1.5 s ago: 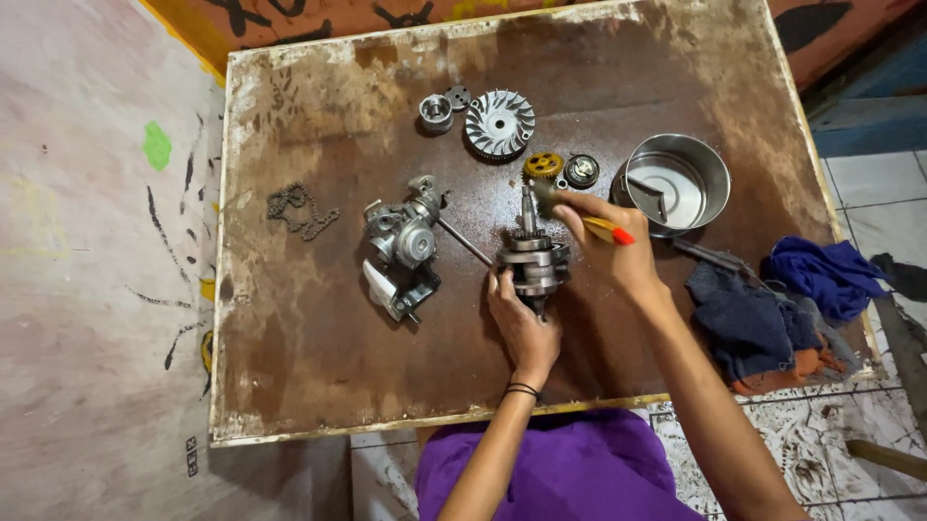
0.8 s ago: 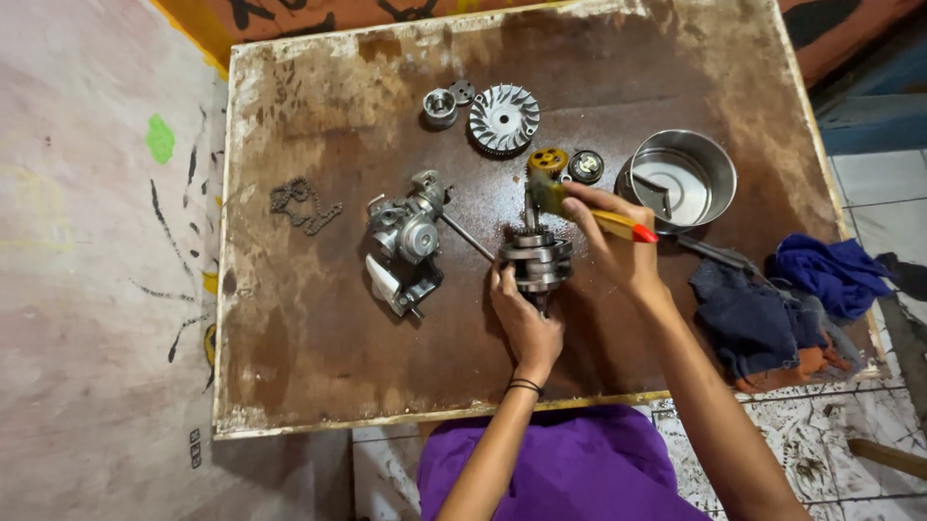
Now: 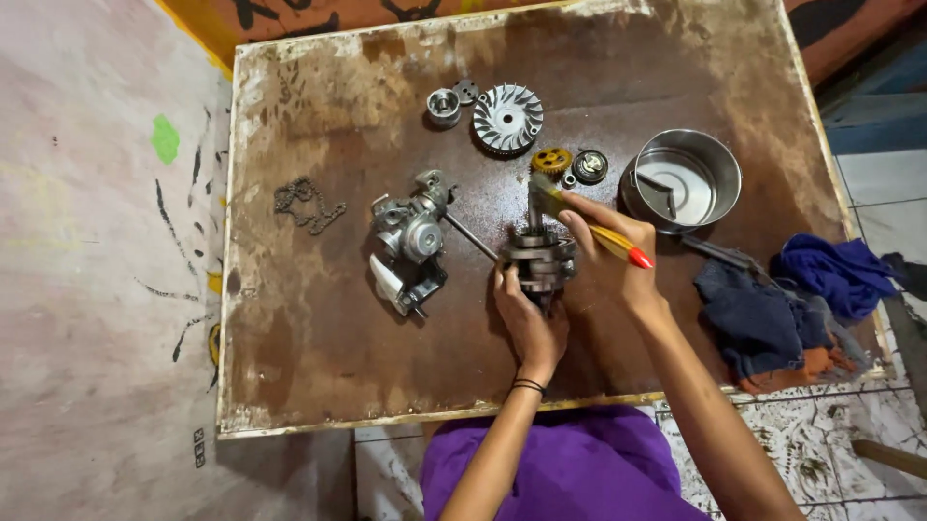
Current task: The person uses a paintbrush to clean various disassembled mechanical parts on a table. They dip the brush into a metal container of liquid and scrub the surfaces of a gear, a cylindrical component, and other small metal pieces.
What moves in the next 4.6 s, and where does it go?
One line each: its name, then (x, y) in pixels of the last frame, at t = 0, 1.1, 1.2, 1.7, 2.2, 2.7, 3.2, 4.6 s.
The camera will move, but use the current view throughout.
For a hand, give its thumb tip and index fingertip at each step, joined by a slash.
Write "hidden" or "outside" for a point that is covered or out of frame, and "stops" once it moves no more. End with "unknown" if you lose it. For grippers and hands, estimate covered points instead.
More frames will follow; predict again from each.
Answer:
yellow paintbrush with red tip: (591, 226) (624, 241) (629, 248) (620, 248) (604, 243) (628, 235) (627, 233) (621, 229)
right hand: (564, 214)/(564, 193) (603, 231)/(598, 214) (606, 238)/(598, 222) (596, 233)/(589, 238) (576, 223)/(568, 233) (603, 212)/(589, 230) (605, 208)/(596, 230) (602, 206)/(596, 228)

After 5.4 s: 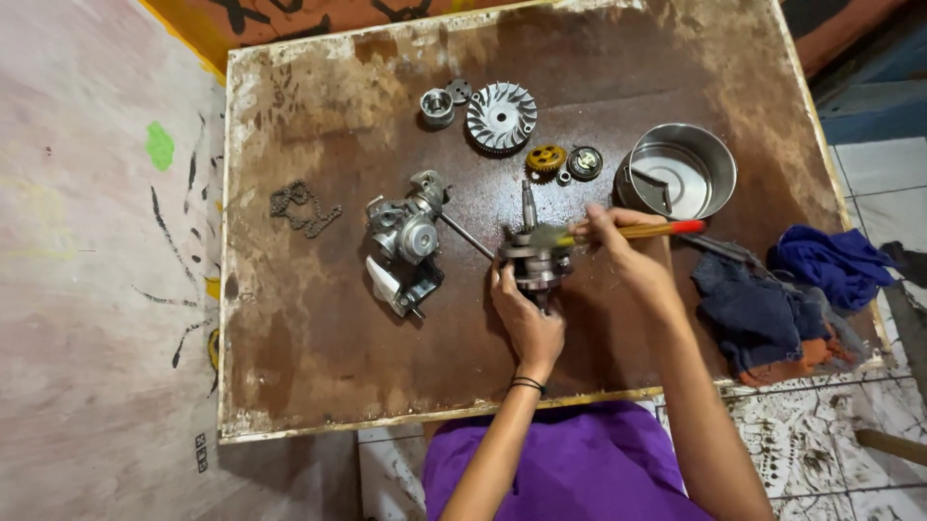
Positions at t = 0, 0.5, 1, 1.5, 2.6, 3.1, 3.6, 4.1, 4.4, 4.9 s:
right hand: (591, 210)/(579, 227) (596, 208)/(603, 224) (595, 206)/(586, 223) (585, 213)/(570, 228) (599, 210)/(584, 232) (584, 220)/(576, 235) (588, 210)/(583, 225) (601, 205)/(587, 227) (601, 208)/(589, 228) (590, 212)/(578, 230)

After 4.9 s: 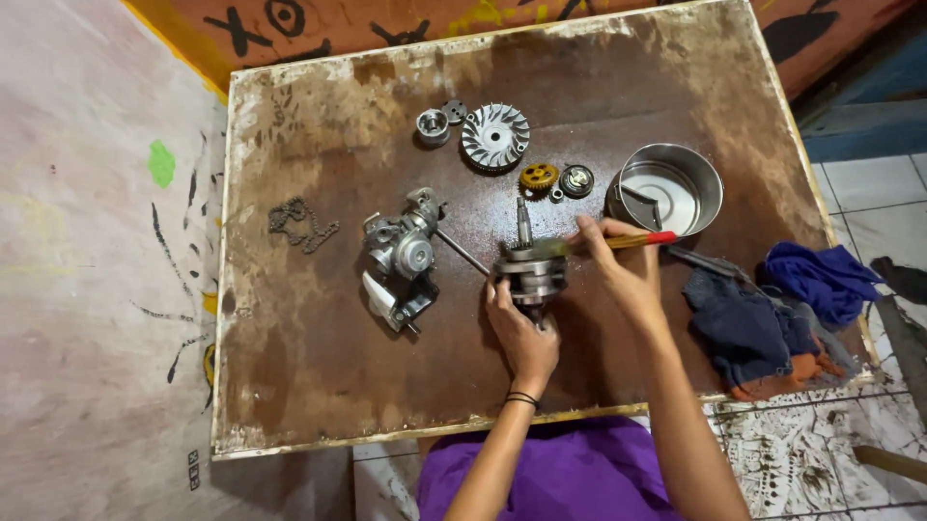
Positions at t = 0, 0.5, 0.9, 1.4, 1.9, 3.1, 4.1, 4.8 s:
yellow paintbrush with red tip: (604, 243) (614, 244) (612, 252) (608, 250) (609, 245) (599, 246) (621, 253) (619, 245)
right hand: (582, 222)/(571, 240) (597, 218)/(587, 242) (589, 228)/(579, 247) (587, 226)/(576, 243) (588, 222)/(580, 241) (575, 224)/(565, 239) (611, 227)/(593, 245) (606, 220)/(590, 239)

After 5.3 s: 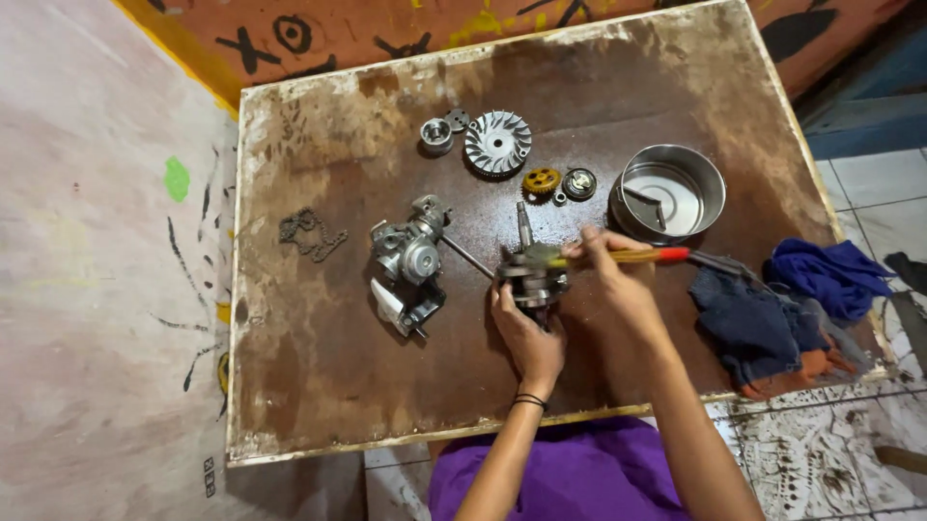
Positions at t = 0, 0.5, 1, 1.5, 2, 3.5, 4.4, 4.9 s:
yellow paintbrush with red tip: (605, 258) (613, 252) (689, 179) (682, 208) (580, 355) (633, 339) (640, 319) (656, 305)
steel crankshaft: (532, 276) (528, 273) (535, 274) (534, 273) (536, 272) (536, 299) (578, 265) (592, 240)
left hand: (547, 313)/(504, 281) (546, 316)/(505, 280) (549, 315)/(507, 280) (553, 310)/(503, 277) (531, 361)/(516, 325) (536, 371)/(535, 385) (601, 223)/(585, 224) (598, 146)/(586, 200)
right hand: (583, 232)/(573, 248) (594, 226)/(581, 244) (680, 153)/(667, 172) (665, 200)/(669, 187) (566, 342)/(564, 316) (626, 319)/(608, 300) (632, 299)/(625, 279) (642, 277)/(628, 267)

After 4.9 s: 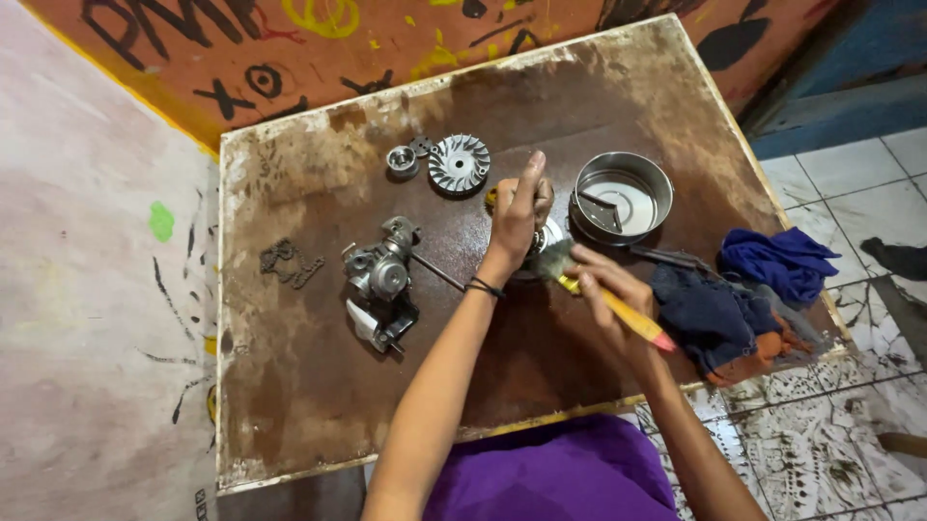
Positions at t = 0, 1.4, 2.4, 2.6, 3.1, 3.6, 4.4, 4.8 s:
yellow paintbrush with red tip: (601, 297) (595, 308) (611, 268) (598, 296) (619, 273) (613, 280) (585, 313) (582, 301)
steel crankshaft: (536, 243) (513, 245) (512, 247) (515, 245) (522, 248) stops
left hand: (527, 157)/(527, 208) (553, 164)/(558, 197) (509, 153)/(511, 209) (501, 147)/(518, 207) (529, 157)/(536, 197) (528, 177)/(545, 187) (536, 167)/(543, 192) (540, 165)/(550, 189)
right hand: (585, 272)/(572, 265) (571, 296)/(566, 296) (584, 256)/(573, 259) (567, 291)/(561, 291) (597, 248)/(585, 247) (580, 272)/(571, 272) (558, 285)/(558, 279) (561, 272)/(558, 273)

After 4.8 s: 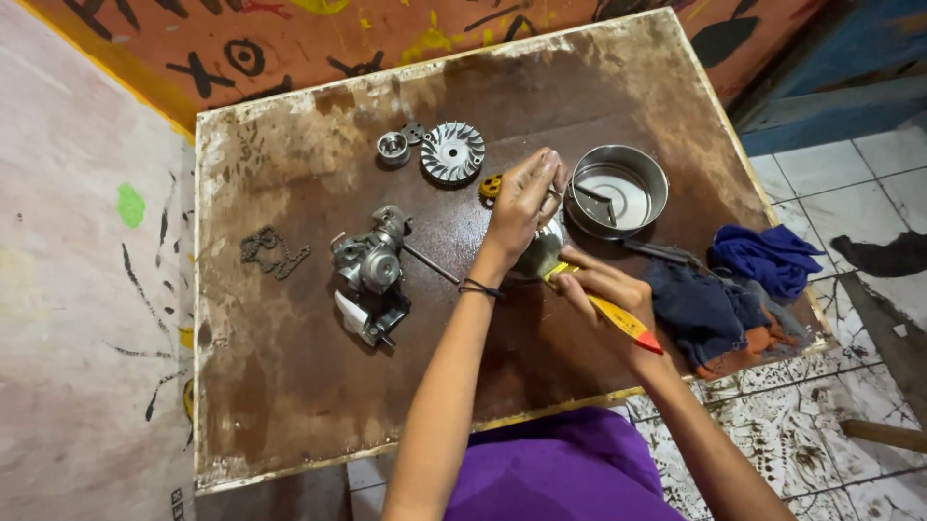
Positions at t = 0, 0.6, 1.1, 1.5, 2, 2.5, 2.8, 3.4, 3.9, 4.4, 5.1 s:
yellow paintbrush with red tip: (591, 300) (584, 293) (589, 300) (611, 269) (599, 292) (590, 313) (587, 327) (623, 194) (621, 196) (591, 281) (600, 301)
steel crankshaft: (535, 239) (522, 246) (516, 250) (514, 253) (536, 246) (527, 244) (526, 249) (521, 254) (522, 253) (533, 255) (526, 250)
left hand: (554, 158)/(562, 183) (525, 162)/(531, 191) (512, 166)/(521, 197) (525, 168)/(532, 199) (552, 172)/(560, 196) (540, 166)/(545, 196) (537, 168)/(541, 196) (531, 171)/(537, 203) (538, 173)/(542, 204) (561, 176)/(565, 198) (541, 163)/(544, 195)
right hand: (570, 269)/(567, 270) (572, 264)/(565, 264) (557, 269)/(559, 267) (569, 250)/(563, 254) (582, 269)/(573, 269) (571, 288)/(559, 293) (561, 300)/(554, 301) (612, 173)/(624, 173) (606, 191)/(612, 188) (563, 260)/(562, 235) (562, 296)/(550, 274)

